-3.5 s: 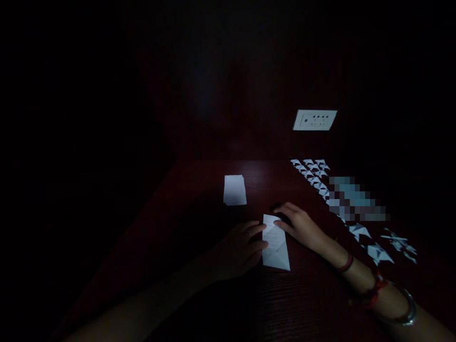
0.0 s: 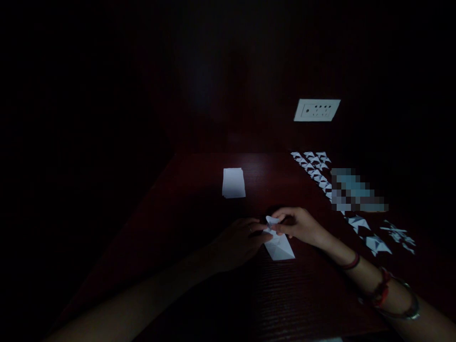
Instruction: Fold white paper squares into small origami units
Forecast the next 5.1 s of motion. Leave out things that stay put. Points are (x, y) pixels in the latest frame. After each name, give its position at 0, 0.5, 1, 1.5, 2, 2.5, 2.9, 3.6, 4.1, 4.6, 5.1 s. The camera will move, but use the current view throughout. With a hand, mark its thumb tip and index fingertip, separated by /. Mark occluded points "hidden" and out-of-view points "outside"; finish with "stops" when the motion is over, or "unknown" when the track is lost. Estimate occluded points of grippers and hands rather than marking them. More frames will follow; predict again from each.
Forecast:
white paper square: (278, 239) (275, 236) (279, 240) (281, 245) (277, 247) (250, 216) (252, 213) (255, 235) (252, 236) (269, 234) (268, 234)
left hand: (259, 245)/(273, 238) (259, 240)/(266, 222) (263, 247)/(273, 233) (261, 250)/(274, 240) (259, 240)/(268, 223) (256, 225)/(255, 217) (252, 221)/(249, 205) (261, 231)/(258, 216) (251, 218)/(255, 215) (253, 218)/(259, 214) (253, 224)/(259, 220)
right hand: (273, 229)/(270, 222) (273, 227)/(270, 220) (276, 223)/(272, 218) (276, 224)/(276, 221) (276, 224)/(271, 225) (275, 231)/(260, 217) (279, 226)/(263, 214) (274, 223)/(266, 216) (274, 227)/(266, 222) (279, 225)/(267, 220) (278, 224)/(266, 217)

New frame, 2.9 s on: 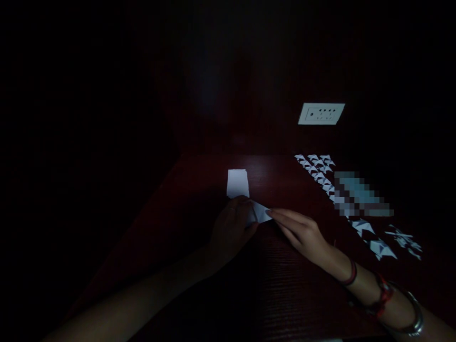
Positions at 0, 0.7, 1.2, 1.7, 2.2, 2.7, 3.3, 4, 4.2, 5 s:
white paper square: (256, 213) (259, 234) (256, 235) (272, 233) (272, 234) (271, 210) (271, 214) (264, 209) (265, 210) (262, 207)
left hand: (256, 221)/(253, 205) (264, 231)/(261, 216) (255, 217)/(258, 215) (257, 217)/(263, 213) (257, 223)/(263, 219) (256, 221)/(265, 213) (262, 226)/(269, 218) (263, 226)/(258, 210) (262, 225)/(259, 209) (259, 221)/(258, 218)

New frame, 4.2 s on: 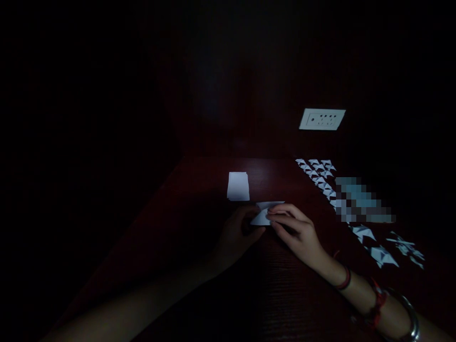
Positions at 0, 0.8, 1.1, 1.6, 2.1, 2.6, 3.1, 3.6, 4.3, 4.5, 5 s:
white paper square: (264, 213) (261, 211) (251, 204) (260, 218) (261, 211) (267, 212) (265, 210) (262, 213) (263, 221) (263, 224) (264, 225)
left hand: (261, 228)/(258, 212) (257, 224)/(257, 221) (254, 221)/(260, 224) (257, 224)/(254, 217) (259, 226)/(257, 214) (260, 223)/(259, 214) (256, 217)/(258, 214) (257, 220)/(260, 218) (258, 225)/(263, 223) (259, 226)/(263, 223) (258, 226)/(258, 220)

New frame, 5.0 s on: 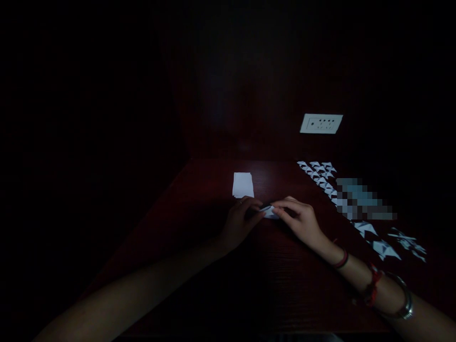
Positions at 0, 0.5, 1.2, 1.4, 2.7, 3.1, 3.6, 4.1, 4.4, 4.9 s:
white paper square: (269, 212) (269, 220) (270, 222) (271, 222) (267, 232) (273, 234) (275, 237) (270, 237) stops
left hand: (264, 213)/(264, 208) (266, 217)/(265, 211) (266, 219)/(266, 213) (269, 220)/(268, 213) (264, 218)/(263, 212) (266, 223)/(269, 219) (265, 223)/(268, 219) (262, 225)/(269, 223) (262, 229)/(268, 227) (260, 232)/(269, 221)
right hand: (276, 211)/(271, 208) (275, 213)/(270, 211) (277, 217)/(271, 209) (279, 216)/(273, 216) (274, 223)/(274, 215) (277, 220)/(271, 218) (277, 219)/(275, 223) (276, 222)/(272, 225) (278, 227)/(269, 229) (277, 229)/(269, 226)

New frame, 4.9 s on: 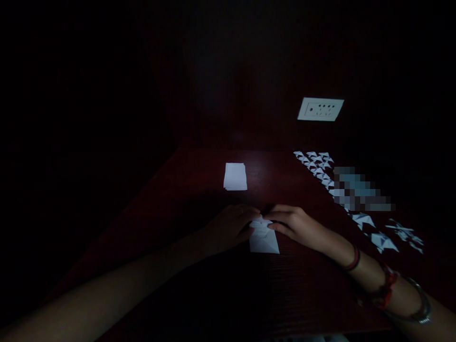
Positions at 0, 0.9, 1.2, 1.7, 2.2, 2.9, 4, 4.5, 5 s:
left hand: (253, 229)/(263, 217) (252, 230)/(264, 224) (251, 230)/(264, 222) (254, 231)/(262, 225) (250, 233)/(263, 225) (249, 231)/(265, 224) (247, 232)/(261, 226) (248, 231)/(260, 228) (248, 231)/(264, 227)
right hand: (272, 226)/(263, 222) (273, 227)/(267, 228) (275, 230)/(268, 229) (278, 230)/(263, 228) (282, 229)/(262, 225) (282, 222)/(263, 219) (277, 229)/(259, 228) stops

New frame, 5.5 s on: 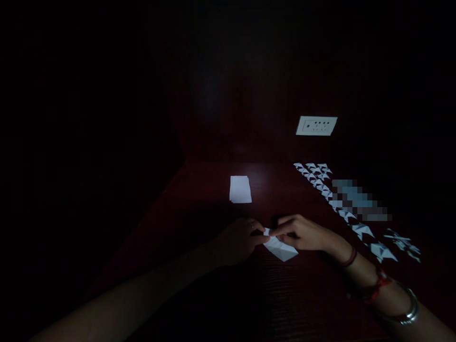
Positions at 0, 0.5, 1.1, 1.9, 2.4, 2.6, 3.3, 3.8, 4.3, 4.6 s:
white paper square: (279, 245) (280, 243) (281, 240) (280, 239) (283, 242) (284, 240) (276, 232) stops
right hand: (282, 239)/(267, 238) (284, 230)/(277, 234) (285, 234)/(273, 231) (285, 235)/(270, 228) (294, 232)/(280, 231) (292, 233)/(277, 228) (285, 235)/(271, 234) (286, 235)/(272, 235) (286, 234)/(274, 235) (284, 233)/(273, 232)

